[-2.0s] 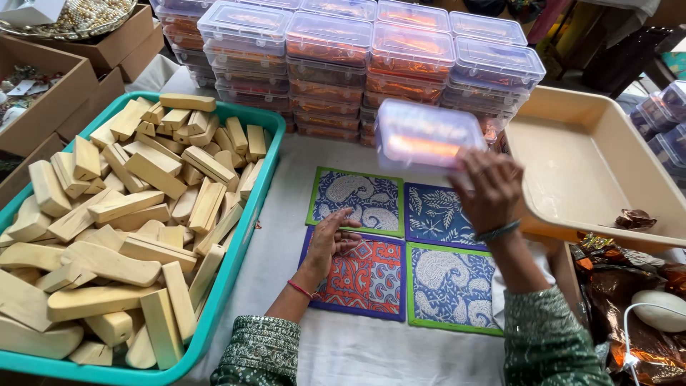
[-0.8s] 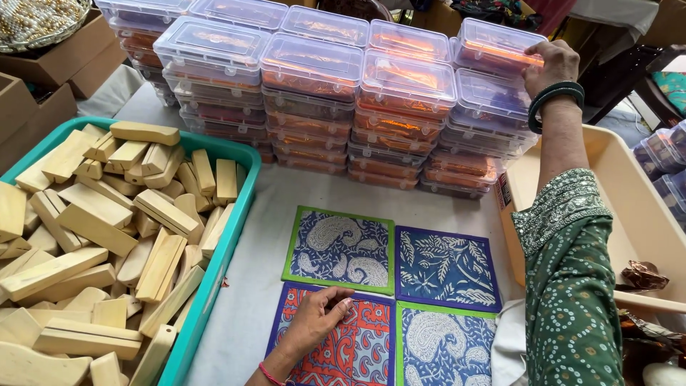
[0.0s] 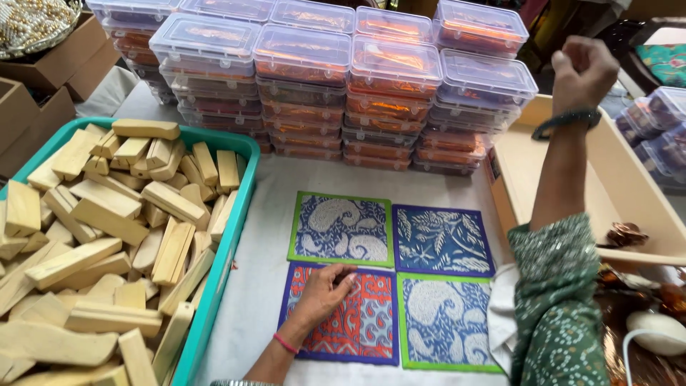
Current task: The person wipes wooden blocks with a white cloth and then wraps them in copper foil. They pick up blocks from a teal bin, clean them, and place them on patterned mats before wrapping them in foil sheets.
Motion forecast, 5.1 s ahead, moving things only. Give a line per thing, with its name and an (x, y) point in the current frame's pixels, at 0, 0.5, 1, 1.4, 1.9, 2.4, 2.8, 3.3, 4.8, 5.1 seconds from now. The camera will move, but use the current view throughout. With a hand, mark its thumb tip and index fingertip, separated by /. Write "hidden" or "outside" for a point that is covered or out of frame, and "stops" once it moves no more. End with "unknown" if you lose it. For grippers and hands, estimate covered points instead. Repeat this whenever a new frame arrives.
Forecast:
white cloth: (504, 316) (504, 316) (511, 322) (506, 306) (440, 277) (437, 281) (433, 278) (434, 281) (359, 282) (415, 271)
pale grooved wooden block: (105, 222) (105, 222) (105, 222) (105, 222) (105, 222) (94, 214) (86, 207) (76, 200) (365, 254) (406, 299)
left hand: (353, 276)/(354, 268) (352, 279)/(355, 270) (353, 280)/(356, 269) (355, 282)/(356, 270) (352, 318)/(352, 298) (181, 177)/(174, 161) (150, 219)/(74, 183) (134, 196)/(59, 168) (329, 232)/(367, 226) (414, 272)/(424, 264)
right hand: (559, 54)/(566, 46) (410, 293)/(407, 279) (499, 322)/(507, 288) (517, 304)/(513, 290) (437, 264)/(446, 255) (432, 274)/(440, 259) (431, 275)/(439, 261) (430, 276)/(438, 262) (365, 299)/(356, 279) (423, 256)/(417, 247)

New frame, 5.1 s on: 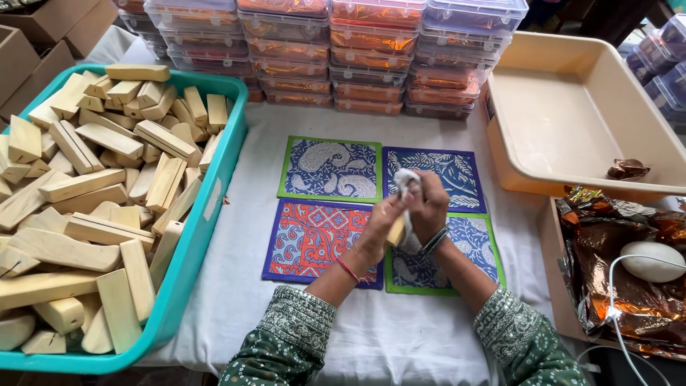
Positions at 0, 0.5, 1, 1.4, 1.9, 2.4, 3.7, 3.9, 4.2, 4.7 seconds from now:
white cloth: (407, 198) (380, 205) (411, 182) (406, 175) (393, 188) (397, 203) (414, 161) (382, 184) (418, 165) (417, 167)
pale grooved wooden block: (399, 223) (369, 195) (395, 208) (387, 199) (377, 188) (375, 188) (403, 194) (384, 165) (397, 180) (401, 197)
left hand: (406, 197)/(417, 194) (354, 178)/(373, 179) (378, 181)/(409, 196) (385, 185)/(394, 205) (367, 181)/(384, 182) (377, 181)/(357, 163) (395, 189)/(409, 193) (369, 185)/(389, 180) (404, 195)/(397, 176) (412, 205)/(406, 180)
right hand: (414, 184)/(409, 177) (378, 205)/(375, 190) (410, 188)/(405, 173) (396, 190)/(397, 173) (385, 211)/(391, 184) (397, 200)/(395, 184) (415, 185)/(408, 166) (386, 218)/(373, 203) (424, 188)/(415, 172) (417, 184)/(412, 171)

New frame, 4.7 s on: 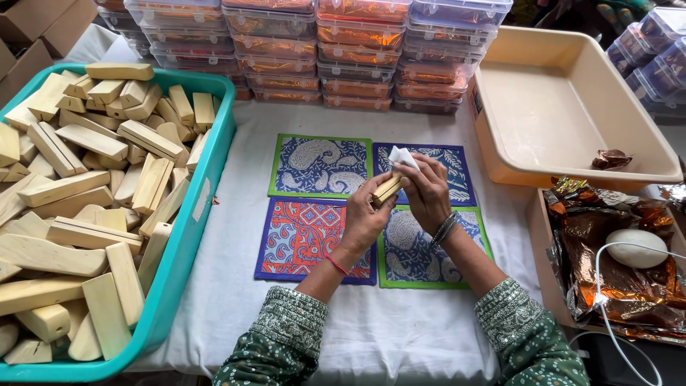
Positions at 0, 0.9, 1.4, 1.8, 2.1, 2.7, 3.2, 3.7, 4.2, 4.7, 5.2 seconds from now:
white cloth: (402, 160) (379, 180) (399, 197) (377, 182) (394, 193) (401, 176) (382, 178) (395, 168) (378, 183) (385, 201) (393, 172)
pale grooved wooden block: (387, 190) (386, 193) (386, 195) (354, 179) (372, 187) (368, 186) (365, 185) (387, 216) (361, 183) (356, 176) (386, 219)
left hand: (398, 198)/(392, 173) (355, 178)/(390, 180) (399, 192)/(397, 204) (358, 173)/(364, 173) (365, 180)/(380, 185) (393, 191)/(396, 223) (351, 176)/(376, 177) (379, 182)/(393, 207) (348, 173)/(364, 171) (363, 171)/(367, 171) (378, 181)/(400, 191)
right hand: (403, 176)/(398, 164) (376, 207)/(371, 189) (413, 174)/(400, 178) (371, 211)/(371, 183) (383, 196)/(386, 188) (397, 182)/(396, 178) (380, 205)/(375, 181) (389, 187)/(391, 178) (371, 207)/(373, 181) (370, 212)/(378, 194) (390, 191)/(385, 169)

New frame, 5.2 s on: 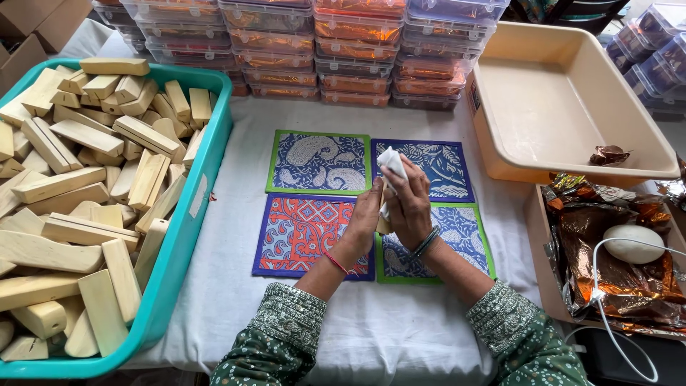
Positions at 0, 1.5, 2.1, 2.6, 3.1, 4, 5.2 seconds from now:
white cloth: (391, 169) (393, 168) (377, 183) (380, 169) (392, 173) (372, 188) (385, 225)
pale grooved wooden block: (384, 217) (386, 188) (366, 206) (375, 211) (384, 217) (362, 181) (379, 187)
left hand: (376, 179)/(399, 189) (396, 195)/(385, 180) (342, 166)/(381, 169) (367, 179)/(391, 191) (373, 179)/(394, 201) (350, 171)/(365, 168) (391, 189)/(386, 188)
right hand: (388, 189)/(383, 167) (393, 182)/(389, 172) (378, 203)/(378, 188) (380, 193)/(377, 177) (390, 186)/(388, 178) (369, 212)/(368, 198) (396, 192)/(385, 183)

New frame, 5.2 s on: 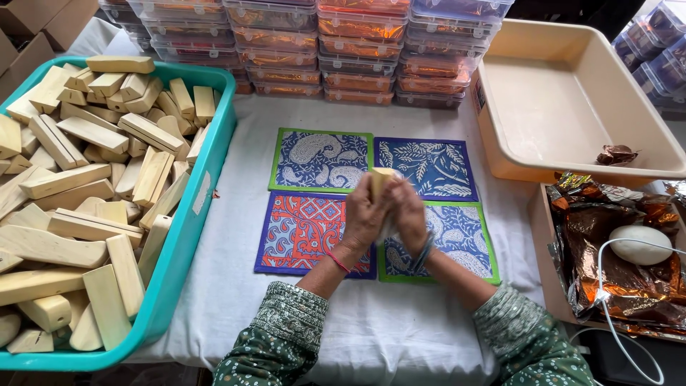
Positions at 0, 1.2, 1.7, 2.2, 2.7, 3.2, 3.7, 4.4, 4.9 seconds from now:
white cloth: (386, 223) (398, 163) (412, 170) (384, 188) (387, 195) (424, 183) (407, 197) (409, 209) (410, 214)
pale grooved wooden block: (381, 184) (386, 201) (397, 211) (362, 172) (361, 180) (401, 196) (308, 170) (319, 188) (319, 188)
left hand: (393, 186)/(388, 186) (379, 173)/(399, 170) (414, 208)/(414, 201) (355, 168)/(369, 159) (352, 172)/(365, 173) (391, 180)/(408, 192) (314, 175)/(311, 175) (232, 160)/(209, 157) (83, 223)/(83, 197)
right hand: (397, 190)/(386, 181) (392, 189)/(395, 166) (405, 177)/(407, 175) (371, 205)/(378, 177) (375, 207)/(382, 197) (438, 154)/(427, 166) (410, 169)/(407, 182) (406, 176)/(408, 173) (404, 183)/(405, 179)

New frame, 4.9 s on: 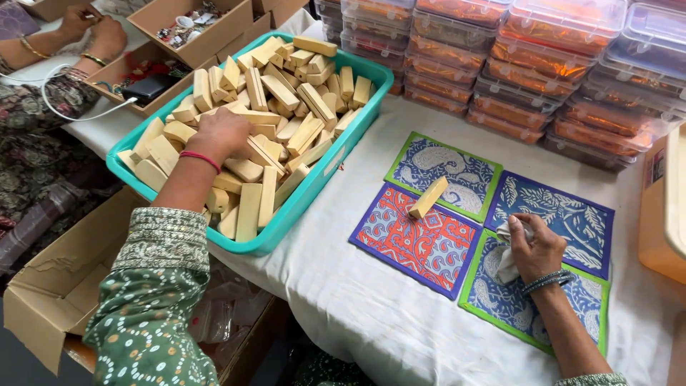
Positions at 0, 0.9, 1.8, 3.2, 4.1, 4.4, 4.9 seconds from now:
white cloth: (508, 252) (528, 197) (476, 203) (482, 206) (472, 222) (489, 217) (502, 205)
pale grooved wooden block: (260, 153) (475, 169) (488, 179) (494, 189) (472, 186) (496, 184) hidden
left hand: (245, 155)/(251, 137) (474, 149)/(483, 164) (454, 162)/(497, 188) (464, 176)/(497, 199) (463, 166)/(475, 161) (487, 177)/(508, 189) (491, 184)/(514, 200)
right hand: (513, 218)/(515, 215) (530, 207)/(537, 189) (470, 233)/(464, 212) (482, 230)/(476, 208) (467, 235)/(472, 213) (487, 226)/(491, 200) (498, 220)/(505, 198)

